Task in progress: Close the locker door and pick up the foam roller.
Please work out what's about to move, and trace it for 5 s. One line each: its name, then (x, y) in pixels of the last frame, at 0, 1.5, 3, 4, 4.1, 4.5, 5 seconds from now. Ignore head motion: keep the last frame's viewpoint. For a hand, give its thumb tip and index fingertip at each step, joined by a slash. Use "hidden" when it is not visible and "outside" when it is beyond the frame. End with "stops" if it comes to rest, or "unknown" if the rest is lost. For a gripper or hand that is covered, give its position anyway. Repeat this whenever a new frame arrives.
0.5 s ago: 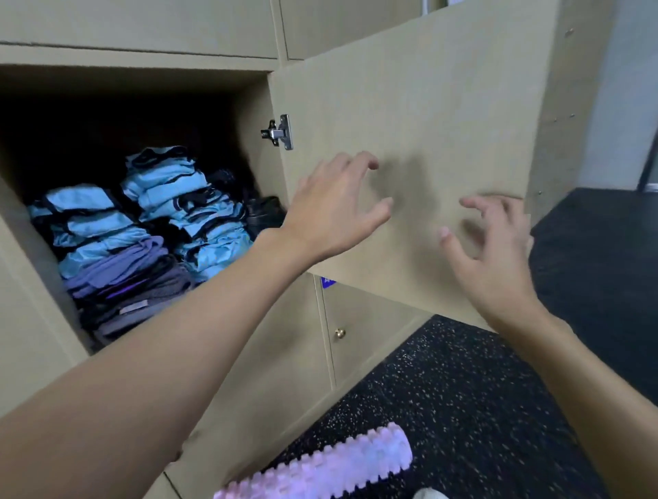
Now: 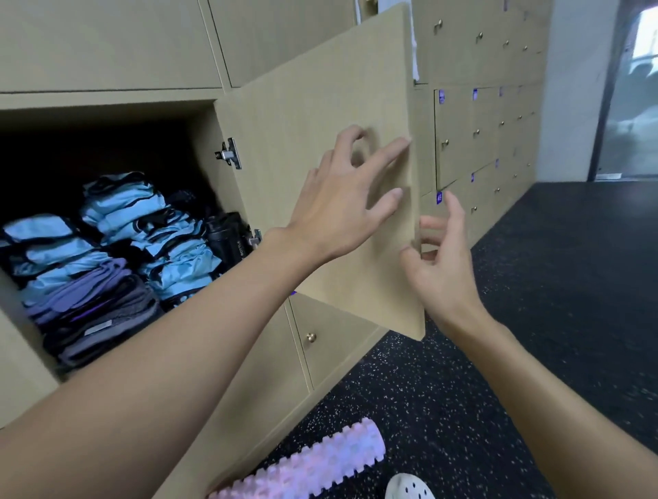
wooden locker door number 33: (321, 175) (150, 219) hidden (143, 222) (143, 222) (143, 222) hidden
pink and purple foam roller: (306, 468) hidden (295, 468) outside hidden hidden hidden
left hand: (398, 189)/(404, 138) outside outside/(237, 480) outside outside unknown
right hand: (402, 243)/(443, 189) (18, 300)/(30, 232) outside/(265, 457) outside outside unknown

